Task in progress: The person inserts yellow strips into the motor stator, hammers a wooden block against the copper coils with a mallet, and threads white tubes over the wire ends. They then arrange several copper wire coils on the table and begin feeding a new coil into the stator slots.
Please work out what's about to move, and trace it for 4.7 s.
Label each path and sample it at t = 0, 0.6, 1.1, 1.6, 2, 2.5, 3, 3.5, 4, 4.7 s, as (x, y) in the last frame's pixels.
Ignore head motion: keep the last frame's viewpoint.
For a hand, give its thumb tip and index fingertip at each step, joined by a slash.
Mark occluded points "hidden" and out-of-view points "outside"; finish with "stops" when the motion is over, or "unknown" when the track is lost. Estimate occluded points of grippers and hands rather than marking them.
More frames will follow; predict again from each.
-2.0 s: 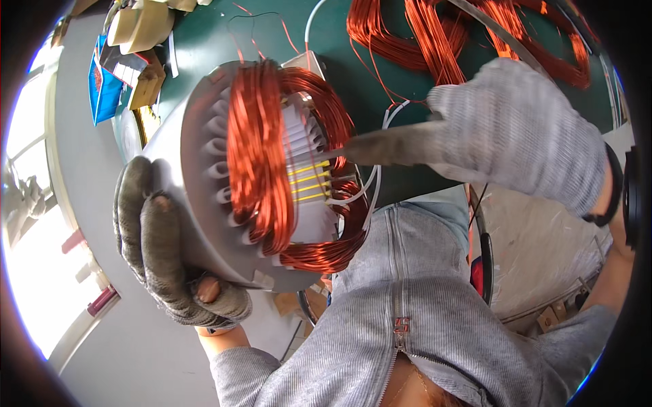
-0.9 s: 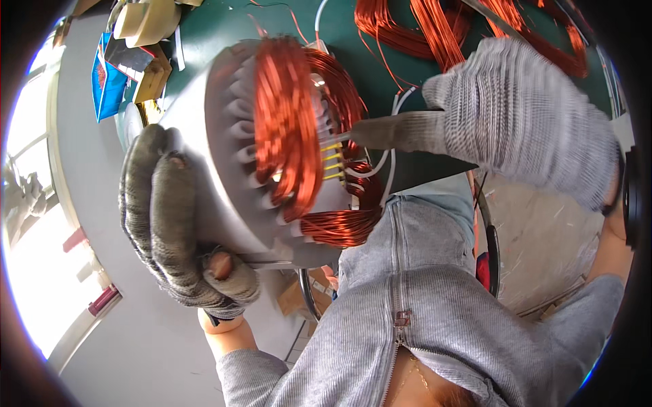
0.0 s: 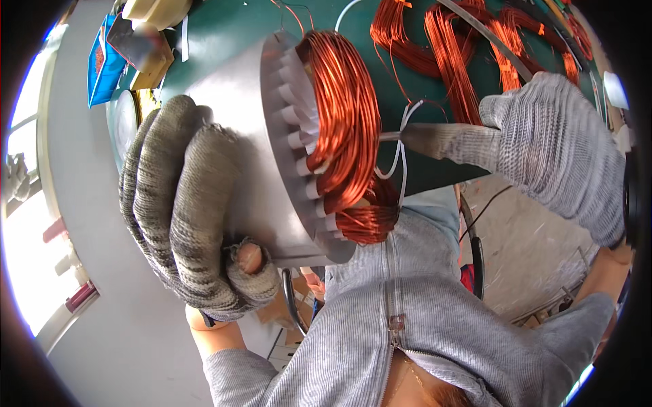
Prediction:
steel motor stator with copper windings: (280, 148) (267, 152) (278, 149) (281, 153) (284, 147) (304, 137) (280, 156) (278, 144) (314, 140) (285, 129)
metal pressing tool with dark handle: (392, 136) (406, 136) (415, 149) (415, 152) (410, 144) (426, 144) (417, 111) (416, 119) (415, 129) (305, 135)
left hand: (277, 277)/(199, 128) (268, 270)/(196, 127) (249, 271)/(187, 137) (250, 270)/(181, 125) (257, 269)/(177, 124) (257, 277)/(188, 121) (294, 250)/(218, 133) (359, 237)/(267, 177) (352, 233)/(258, 183) (371, 219)/(326, 169)
right hand: (438, 136)/(388, 128) (442, 141)/(391, 132) (451, 147)/(401, 134) (450, 150)/(405, 134) (453, 146)/(408, 130) (466, 146)/(423, 127) (468, 114)/(439, 88) (427, 118)/(426, 86) (438, 186)/(451, 138) (390, 118)/(400, 79)

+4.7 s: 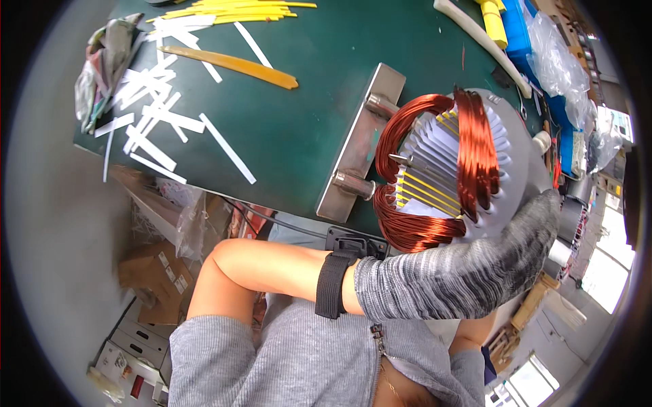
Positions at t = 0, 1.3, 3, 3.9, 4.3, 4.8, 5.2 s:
steel motor stator with copper windings: (461, 170) (469, 180) (467, 181) (476, 189) (475, 186) (451, 172) (369, 130)
metal roller stand: (361, 142) (361, 142) (361, 142) (361, 142) (361, 142) (361, 142) (397, 131)
metal pressing tool with dark handle: (402, 160) (573, 235) (585, 232) (589, 246) (585, 244) (563, 200) (513, 176)
thin yellow strip: hidden (338, 38) (408, 168) (429, 176) (436, 182) hidden hidden
flat amber pushing stick: (232, 64) (232, 64) (228, 67) (275, 104) (278, 104) (299, 91) (299, 91)
left hand: (504, 261)/(527, 234) (287, 70)/(324, 39) (269, 70)/(296, 45) (375, 148)/(376, 132) (387, 158)/(372, 146) (354, 177)/(363, 92) (315, 231)/(303, 157)
right hand: (496, 211)/(509, 197) (579, 249)/(582, 209) (582, 245)/(588, 196) (582, 252)/(590, 213) (584, 242)/(593, 195) (558, 210)/(567, 184) (450, 254)/(493, 216)

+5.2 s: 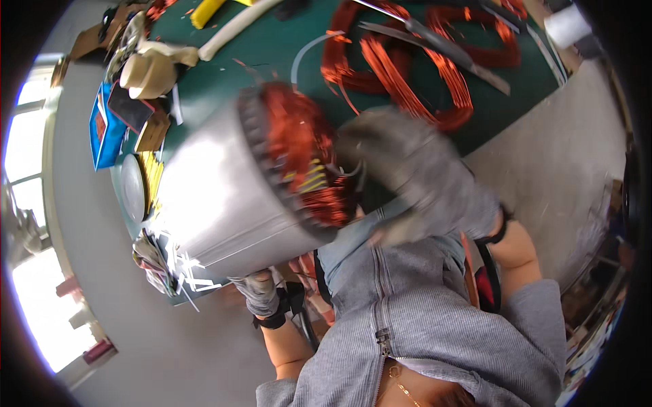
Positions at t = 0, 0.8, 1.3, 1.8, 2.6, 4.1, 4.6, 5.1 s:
steel motor stator with copper windings: (255, 183) (252, 179) (256, 178) (325, 66) stops
metal roller stand: (270, 166) (302, 102) (345, 210) (356, 157) stops
long wooden block: hidden hidden outside outside outside (491, 81) (398, 134) (408, 129)
white mallet with green handle: hidden hidden outside outside outside (551, 179) (489, 132) (516, 107)
left hand: (273, 269)/(241, 234) (238, 284)/(224, 242) (282, 243)/(278, 235) (371, 213)/(350, 178) (194, 98)/(191, 80) (474, 235)/(453, 182) (408, 237)/(415, 225) (385, 218)/(414, 228)
right hand: (371, 209)/(356, 138) (339, 223)/(344, 163) (359, 234)/(352, 169) (401, 121)/(397, 66) outside (494, 217)/(484, 197) (501, 162)/(500, 145) (530, 160)/(524, 142)

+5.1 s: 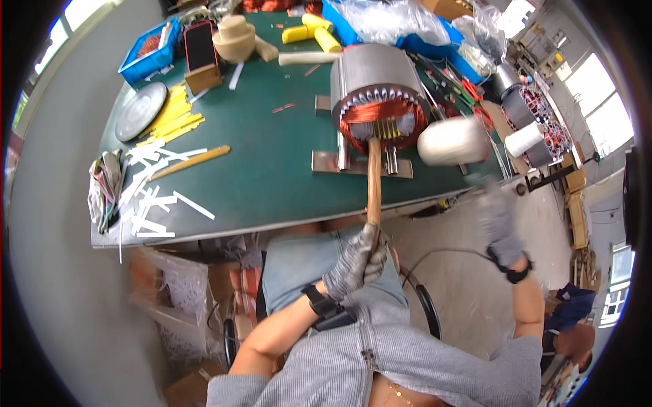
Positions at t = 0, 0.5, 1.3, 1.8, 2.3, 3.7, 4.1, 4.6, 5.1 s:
steel motor stator with copper windings: (379, 94) (379, 94) (379, 94) (379, 94) (379, 94) (379, 108) (386, 97) stops
long wooden block: (374, 198) (389, 122) (300, 105) (419, 201) (407, 204) (382, 51) (385, 139) (292, 138) (413, 203)
white mallet with green handle: (472, 168) (471, 153) (455, 123) (606, 195) (449, 188) (431, 152) (435, 136) (452, 116) (591, 213)
left hand: (367, 222)/(384, 243) (351, 183)/(336, 138) (338, 149)/(323, 134) (406, 215)/(419, 236) (392, 215)/(400, 241) (370, 52)/(376, 50) (368, 128)/(391, 75) (346, 179)/(327, 157) (402, 207)/(419, 229)
right hand: (477, 208)/(474, 194) (439, 171)/(451, 153) (446, 153)/(455, 138) (554, 185)/(549, 179) (465, 212)/(464, 197) (402, 162)/(417, 145) (400, 156)/(416, 140) (439, 144)/(449, 132) (536, 201)/(535, 180)

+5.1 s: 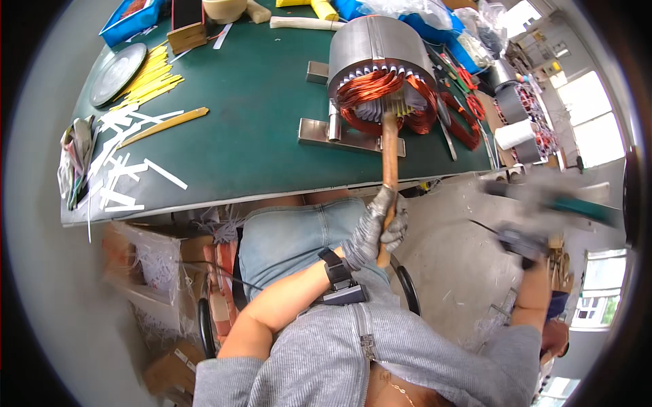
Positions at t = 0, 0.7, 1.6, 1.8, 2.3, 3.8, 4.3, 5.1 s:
long wooden block: (390, 183) (354, 186) (363, 184) (356, 192) (410, 82) (361, 182) (360, 191) (343, 183)
white mallet with green handle: (581, 208) (575, 183) (411, 178) (450, 174) (454, 108) (485, 144) (559, 158) (505, 168)
left hand: (385, 185)/(402, 209) (358, 192)/(364, 218) (357, 187)/(367, 216) (354, 222)/(341, 223) (381, 85)/(380, 56) (368, 192)/(374, 204) (358, 193)/(362, 209) (353, 192)/(348, 211)
right hand: (524, 190)/(524, 169) (503, 187)/(497, 183) (416, 201)/(425, 196) (427, 195)/(432, 184) (413, 116)/(434, 106) (500, 181)/(500, 165) (472, 185)/(468, 179) (496, 200)/(483, 191)

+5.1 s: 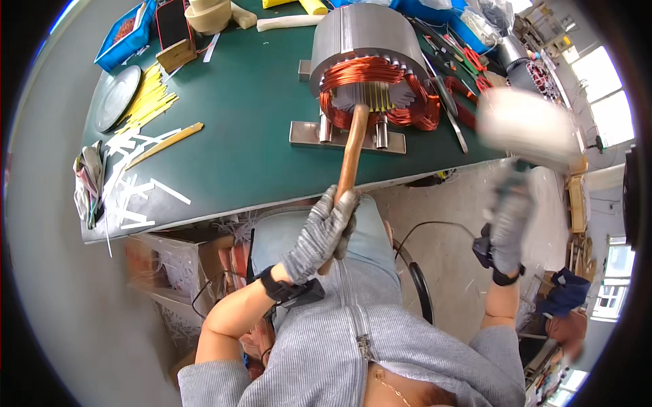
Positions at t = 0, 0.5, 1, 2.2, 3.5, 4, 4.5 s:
steel motor stator with copper windings: (369, 65) (369, 65) (369, 65) (369, 65) (294, 38) (303, 44) (303, 44)
metal roller stand: (344, 136) (344, 136) (344, 136) (344, 136) (312, 93) (307, 108) (307, 108)
long wooden block: (345, 183) (358, 180) (329, 184) (214, 113) (252, 112) (292, 116) (439, 111)
white mallet with green handle: (520, 163) (558, 201) (385, 173) (375, 182) (366, 85) (393, 70) (455, 125)
left hand: (354, 193)/(353, 211) (353, 185)/(368, 204) (329, 193)/(338, 210) (227, 127)/(228, 111) (268, 102)/(268, 100) (316, 139)/(304, 134) (418, 125)/(404, 100)
right hand: (509, 200)/(497, 188) (510, 219)/(502, 209) (397, 202)/(400, 194) (386, 194)/(395, 181) (355, 59)/(346, 64) (391, 67)/(385, 74) (455, 136)/(448, 133)

